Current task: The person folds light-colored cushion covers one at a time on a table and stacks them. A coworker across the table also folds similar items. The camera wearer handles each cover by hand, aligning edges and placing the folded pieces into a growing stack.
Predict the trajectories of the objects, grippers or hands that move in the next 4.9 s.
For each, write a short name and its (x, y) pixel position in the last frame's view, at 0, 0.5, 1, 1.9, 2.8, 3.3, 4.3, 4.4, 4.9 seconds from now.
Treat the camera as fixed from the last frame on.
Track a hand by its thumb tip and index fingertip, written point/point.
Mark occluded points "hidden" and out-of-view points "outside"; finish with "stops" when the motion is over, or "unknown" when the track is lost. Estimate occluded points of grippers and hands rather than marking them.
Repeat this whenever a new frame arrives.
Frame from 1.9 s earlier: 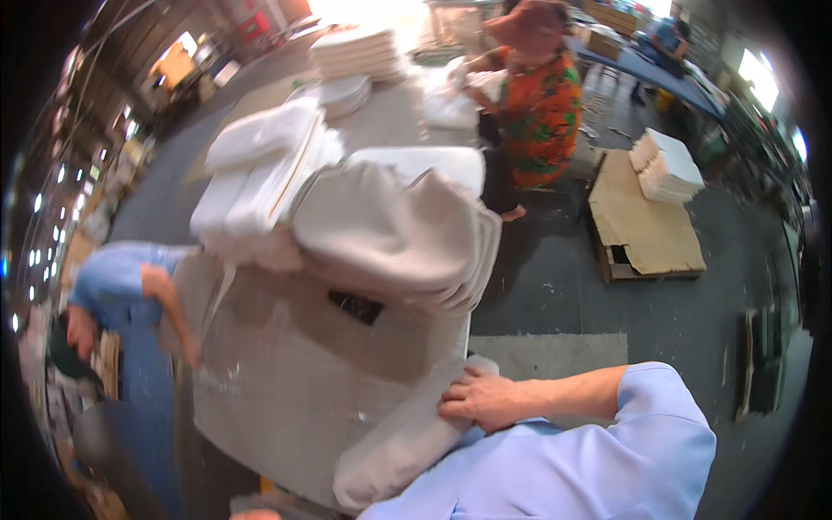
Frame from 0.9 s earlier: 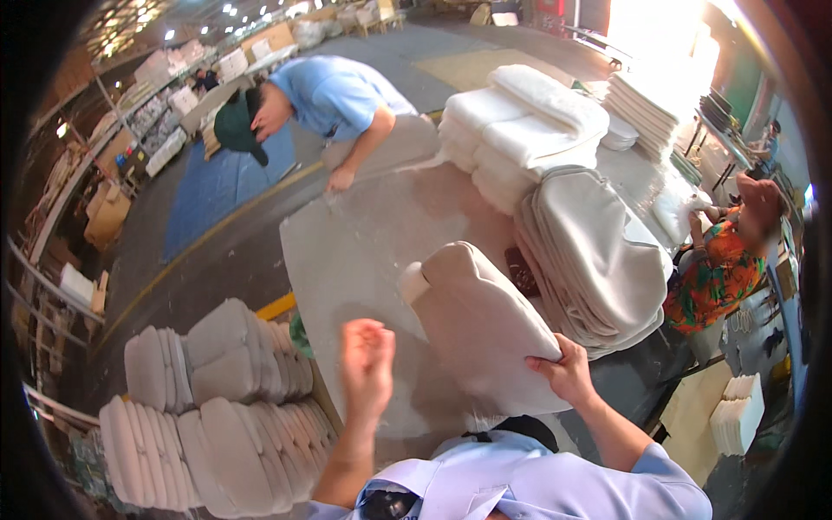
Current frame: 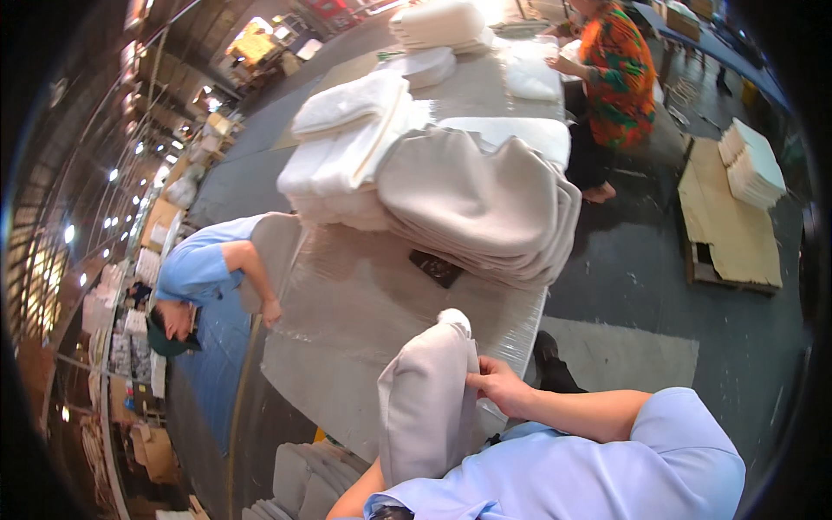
light grey covered cushion: (426, 403) (468, 414) (481, 401) (486, 408) (487, 408) (486, 418) (517, 437) (518, 441) (528, 445)
left hand: (396, 408)/(409, 406) (454, 370)/(456, 370) (535, 347)/(521, 352) (535, 369)/(523, 364) (535, 371)/(523, 366) (538, 377)/(529, 375) (558, 385)/(550, 389) (559, 384)/(551, 389) (560, 376)/(555, 380)
right hand: (458, 372)/(456, 369) (503, 386)/(501, 384) (517, 375)/(508, 383) (528, 368)/(517, 373) (530, 367)/(519, 374) (520, 383)/(516, 382) (540, 397)/(533, 396) (532, 402)/(525, 402) (553, 385)/(546, 386)

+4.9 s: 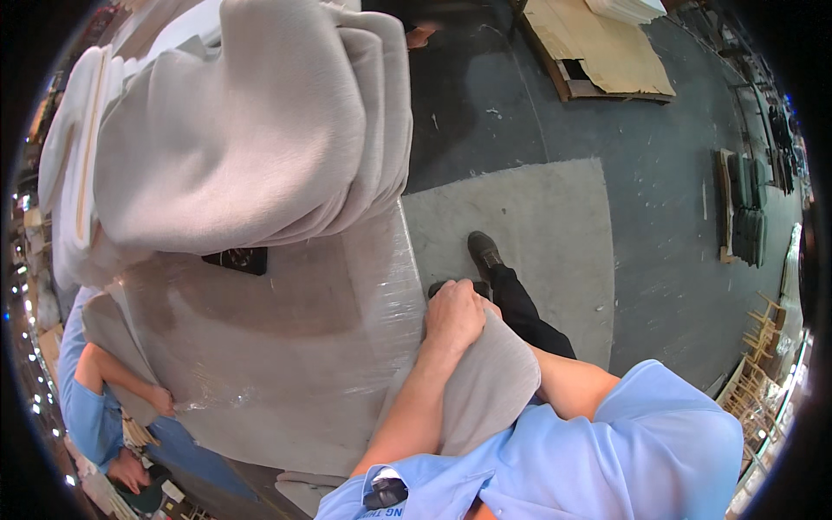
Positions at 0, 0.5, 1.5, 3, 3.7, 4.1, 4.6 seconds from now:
light grey covered cushion: (481, 383) (467, 382) (457, 396) (448, 400) (453, 396) (456, 393) (418, 391)
left hand: (474, 290)/(469, 295) (464, 289)/(458, 297) (445, 303)/(443, 298) (440, 312)/(431, 314) (451, 361)/(459, 344) (436, 383)/(438, 358) (438, 456)/(384, 411)
right hand: (468, 293)/(461, 297) (444, 303)/(438, 306) (442, 292)/(438, 295) (416, 302)/(416, 313) (438, 301)/(436, 309) (452, 290)/(435, 310) (439, 277)/(414, 292)

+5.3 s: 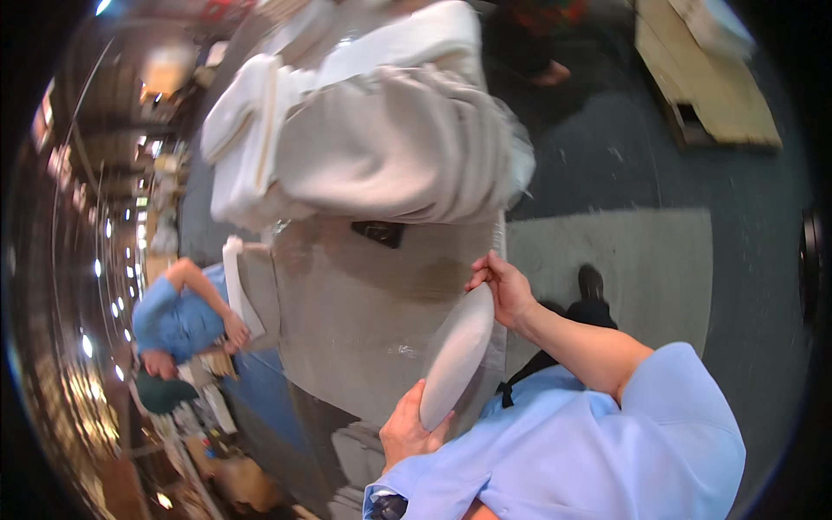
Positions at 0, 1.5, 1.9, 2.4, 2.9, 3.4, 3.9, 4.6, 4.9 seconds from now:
light grey covered cushion: (460, 361) (478, 354) (472, 358) (469, 358) (455, 364) (314, 345) (448, 371) (485, 348) (489, 354)
left hand: (454, 415)/(426, 381) (427, 336)/(431, 341) (427, 347)/(429, 352) (421, 373)/(420, 375) (425, 428)/(439, 412) (422, 402)/(427, 384) (435, 358)/(445, 359) (432, 341)/(433, 343) (438, 339)/(439, 343)
right hand: (489, 254)/(475, 269) (442, 280)/(457, 280) (437, 279)/(450, 282) (438, 280)/(449, 283) (462, 275)/(478, 270) (373, 360)/(341, 313) (452, 387)/(412, 402) (443, 299)/(446, 294) (445, 300)/(451, 295)

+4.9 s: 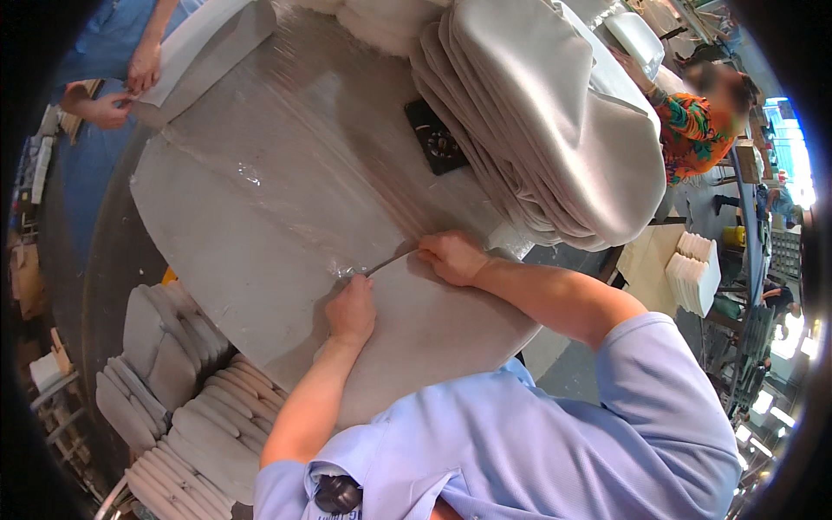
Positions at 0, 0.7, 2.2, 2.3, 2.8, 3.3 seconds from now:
light grey covered cushion: (422, 338) (427, 329) (426, 339) (418, 333) (380, 269) (391, 312)
left hand: (371, 283)/(365, 286) (327, 328)/(302, 309) (316, 331)/(318, 342) (311, 327)/(313, 333) (273, 297)/(243, 244) (380, 347)/(345, 276)
right hand: (421, 257)/(424, 256) (476, 255)/(481, 220) (477, 259)/(488, 262) (475, 253)/(483, 256) (473, 247)/(453, 262) (444, 292)/(440, 268)

